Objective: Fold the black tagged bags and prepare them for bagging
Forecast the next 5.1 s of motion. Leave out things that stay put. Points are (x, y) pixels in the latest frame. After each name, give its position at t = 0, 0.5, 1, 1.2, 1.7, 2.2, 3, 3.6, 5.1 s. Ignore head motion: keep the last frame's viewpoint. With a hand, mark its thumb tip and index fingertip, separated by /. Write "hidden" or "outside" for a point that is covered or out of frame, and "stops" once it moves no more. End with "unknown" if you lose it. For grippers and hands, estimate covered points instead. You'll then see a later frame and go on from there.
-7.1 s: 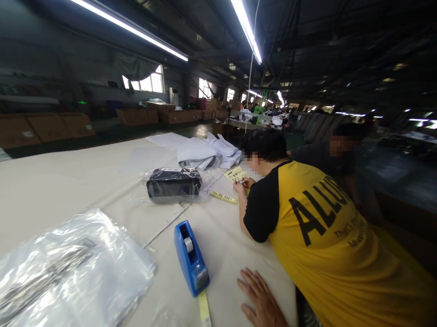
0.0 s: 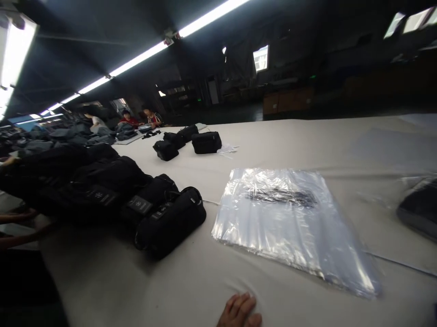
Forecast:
black tagged bag: (173, 223) (173, 223) (172, 223) (167, 236) (147, 301) (153, 302) (147, 304) (145, 306) (175, 284)
left hand: (254, 319)/(255, 315) (187, 325)/(198, 313) (129, 231)/(142, 229) (132, 232)/(145, 227) (132, 251)/(141, 250) (150, 263)/(151, 256) (149, 256)/(154, 253) (142, 263)/(157, 256) (152, 237)/(162, 229)

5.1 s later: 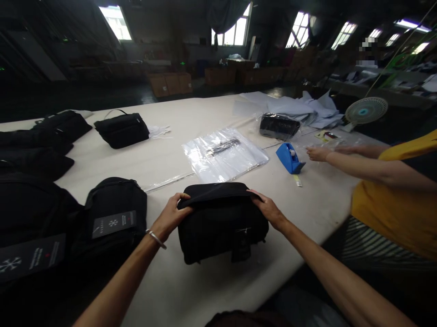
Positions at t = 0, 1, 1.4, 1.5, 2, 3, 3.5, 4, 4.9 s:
black tagged bag: (222, 221) (235, 241) (239, 228) (236, 221) (238, 213) (248, 210) (248, 218) (252, 226) (262, 234)
right hand: (251, 196)/(247, 193) (272, 270)/(252, 220) (260, 230)/(246, 207) (255, 214)/(245, 198) (232, 213)/(222, 203) (246, 197)/(242, 190) (243, 209)/(235, 203) (250, 200)/(245, 201) (250, 215)/(243, 213)

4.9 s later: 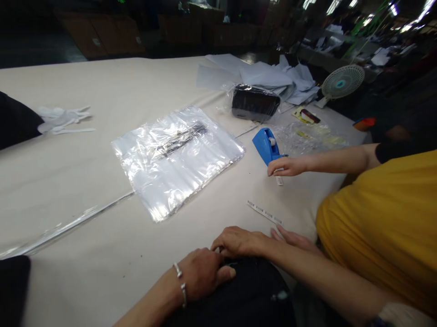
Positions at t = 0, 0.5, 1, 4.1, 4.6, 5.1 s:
black tagged bag: (242, 295) outside hidden hidden hidden hidden
black tagged bag: (14, 291) (14, 291) (14, 291) outside outside outside
clear plastic bag with printed text: (178, 159) (181, 155) (164, 161) hidden hidden hidden
left hand: (233, 269)/(226, 276) (178, 200)/(182, 189) (154, 193)/(154, 200) unknown
right hand: (224, 261)/(214, 257) (206, 184)/(195, 179) (190, 183)/(194, 184) outside outside outside

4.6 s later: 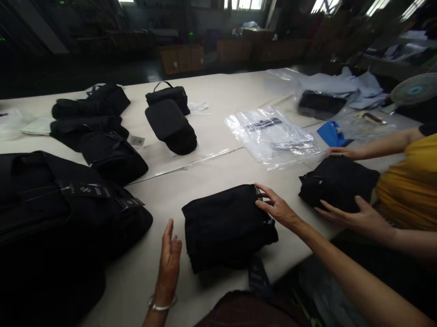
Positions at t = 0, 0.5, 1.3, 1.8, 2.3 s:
black tagged bag: (229, 227) (229, 231) (242, 271) (235, 264) (240, 266)
left hand: (179, 239)/(173, 222) (210, 244)/(212, 222) (213, 218)/(213, 221) (219, 216)/(222, 213) (237, 243)/(227, 212)
right hand: (257, 201)/(254, 187) (270, 260)/(266, 247) (268, 210)/(269, 205) (254, 260)/(231, 243) (260, 190)/(254, 187)

